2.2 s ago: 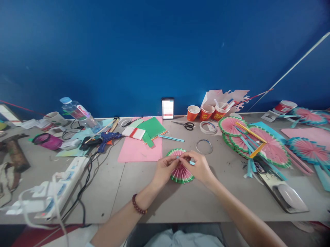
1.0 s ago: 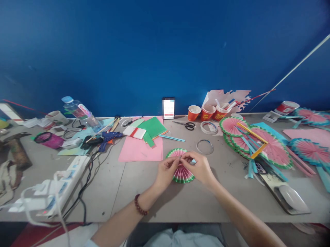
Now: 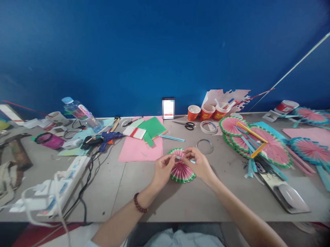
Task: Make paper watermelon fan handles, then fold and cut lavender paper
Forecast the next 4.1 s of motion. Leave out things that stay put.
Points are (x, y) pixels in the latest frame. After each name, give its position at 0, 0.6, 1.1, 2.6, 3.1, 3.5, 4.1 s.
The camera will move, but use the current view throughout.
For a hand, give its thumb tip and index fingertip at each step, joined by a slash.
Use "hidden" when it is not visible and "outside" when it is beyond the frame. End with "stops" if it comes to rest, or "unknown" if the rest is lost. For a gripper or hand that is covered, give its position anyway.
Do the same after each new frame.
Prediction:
blue paper handle strip: (190, 160) (183, 160) (182, 159) (183, 168) (188, 162) (183, 159) (188, 163)
white piece of tape: (178, 157) (176, 157) (175, 154) (175, 147) (177, 148) stops
right hand: (182, 158)/(184, 153) (182, 158)/(181, 161) (181, 159)/(178, 156) (180, 159)/(177, 156) (182, 159)/(177, 158) stops

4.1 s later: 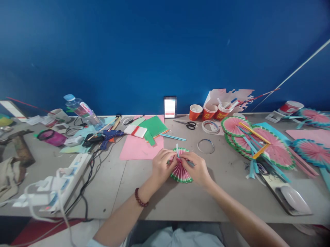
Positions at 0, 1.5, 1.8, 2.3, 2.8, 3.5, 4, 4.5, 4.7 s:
blue paper handle strip: (189, 163) (192, 146) (191, 144) (195, 145) (191, 152) (190, 160) (190, 159) stops
white piece of tape: (177, 150) (155, 137) hidden hidden hidden hidden hidden hidden hidden
left hand: (176, 156)/(177, 156) (155, 140)/(154, 139) (176, 153)/(176, 150) (183, 158)/(184, 157) (181, 156)/(180, 154) (175, 152)/(181, 153) (175, 153)/(181, 153) (177, 153)/(181, 154) (181, 159)/(181, 156)
right hand: (183, 158)/(177, 158) (193, 146)/(190, 147) (192, 147)/(191, 145) (194, 147)/(195, 147) (192, 151)/(192, 152) (194, 160)/(193, 162) (193, 159)/(192, 161) stops

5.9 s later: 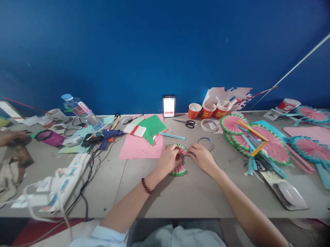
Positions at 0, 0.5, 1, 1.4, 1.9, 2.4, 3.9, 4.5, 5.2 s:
pleated watermelon paper fan: (179, 161) (179, 157) (176, 140) (178, 141) (177, 143) (176, 145) (183, 142) (180, 156) (183, 157)
blue paper handle strip: (186, 154) (186, 153) (187, 151) (192, 159) (190, 163) (188, 167) (194, 169) (193, 178) (193, 180)
thin roll of double-sided tape: (205, 144) (205, 144) (205, 144) (205, 144) (205, 144) (205, 144) (205, 144) (205, 144) (192, 140)
left hand: (180, 158)/(181, 157) (177, 152)/(179, 153) (161, 139)/(166, 134) (181, 150)/(178, 154) (179, 151)/(178, 151) (180, 152)/(179, 147) (170, 144)/(172, 138) (167, 144)/(171, 136) (179, 151)/(183, 145)
right hand: (188, 153)/(187, 154) (186, 152)/(185, 152) (188, 151)/(190, 154) (184, 152)/(186, 154) (185, 155)/(183, 154) (185, 156)/(183, 156) (189, 154)/(192, 159) (189, 156)/(194, 163) (193, 145)/(193, 146)

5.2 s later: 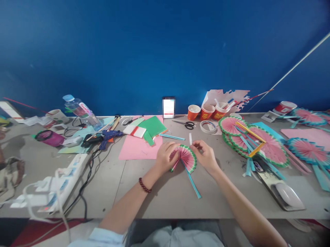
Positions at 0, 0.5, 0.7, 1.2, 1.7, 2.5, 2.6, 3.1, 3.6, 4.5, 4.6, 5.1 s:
thin roll of double-sided tape: (191, 141) (184, 144) (184, 144) (182, 144) (183, 144) (183, 145) (183, 144) (184, 144) (189, 145) stops
left hand: (178, 152)/(182, 146) (182, 152)/(183, 148) (183, 152)/(182, 149) (181, 150)/(174, 139) (180, 151)/(178, 143) (182, 152)/(175, 147) (182, 151)/(176, 146) (176, 148)/(176, 145) (174, 148)/(176, 147) (175, 146)/(176, 147) (176, 147)/(177, 148) (181, 155)/(183, 155)
right hand: (192, 146)/(192, 147) (187, 153)/(183, 151) (188, 151)/(187, 142) (184, 154)/(183, 147) (184, 154)/(183, 155) (185, 153)/(183, 156) (185, 153)/(184, 156) (185, 152)/(184, 154) (186, 151)/(186, 152) (188, 150)/(187, 152) (188, 150)/(187, 152) (192, 149)/(190, 151)

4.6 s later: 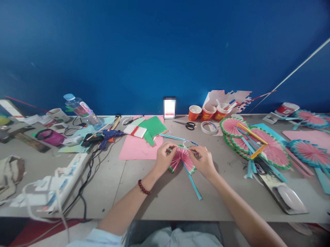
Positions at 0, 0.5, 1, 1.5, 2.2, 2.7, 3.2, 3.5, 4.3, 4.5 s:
blue paper handle strip: (173, 137) (173, 137) (173, 137) (173, 137) (175, 138) (179, 135) (173, 153) (174, 159) (181, 170) (183, 168)
thin roll of double-sided tape: (191, 146) (192, 145) (205, 142) stops
white piece of tape: (180, 146) (184, 151) (184, 158) (185, 152) (187, 147) (188, 143) (186, 124) (181, 128) (183, 134) (183, 135)
left hand: (176, 147)/(177, 149) (182, 155)/(184, 156) (185, 159)/(188, 160) (183, 152)/(185, 153) (171, 143)/(177, 137) (176, 138)/(178, 138) (176, 147)/(176, 146) (175, 147)/(178, 150) (183, 155)/(182, 158) (185, 157)/(182, 157)
right hand: (189, 151)/(188, 153) (193, 150)/(191, 152) (205, 141)/(204, 142) (188, 153)/(187, 152) (191, 149)/(190, 150) (192, 147)/(192, 147) (182, 138)/(185, 124) (177, 142)/(181, 127) (180, 148)/(184, 135) (179, 149)/(184, 136)

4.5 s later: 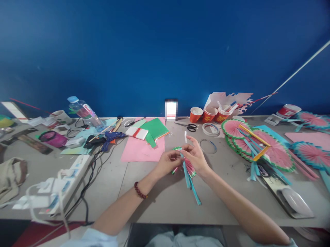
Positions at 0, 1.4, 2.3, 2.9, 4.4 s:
blue paper handle strip: (186, 170) (186, 164) (190, 154) stops
white piece of tape: (186, 137) (177, 151) (176, 148) (178, 151) (180, 150)
left hand: (187, 159)/(184, 159) (182, 153)/(182, 152) (177, 149)/(179, 151) (181, 153)/(182, 152) (179, 151)/(181, 152)
right hand: (182, 151)/(186, 138) (181, 152)/(180, 154) stops

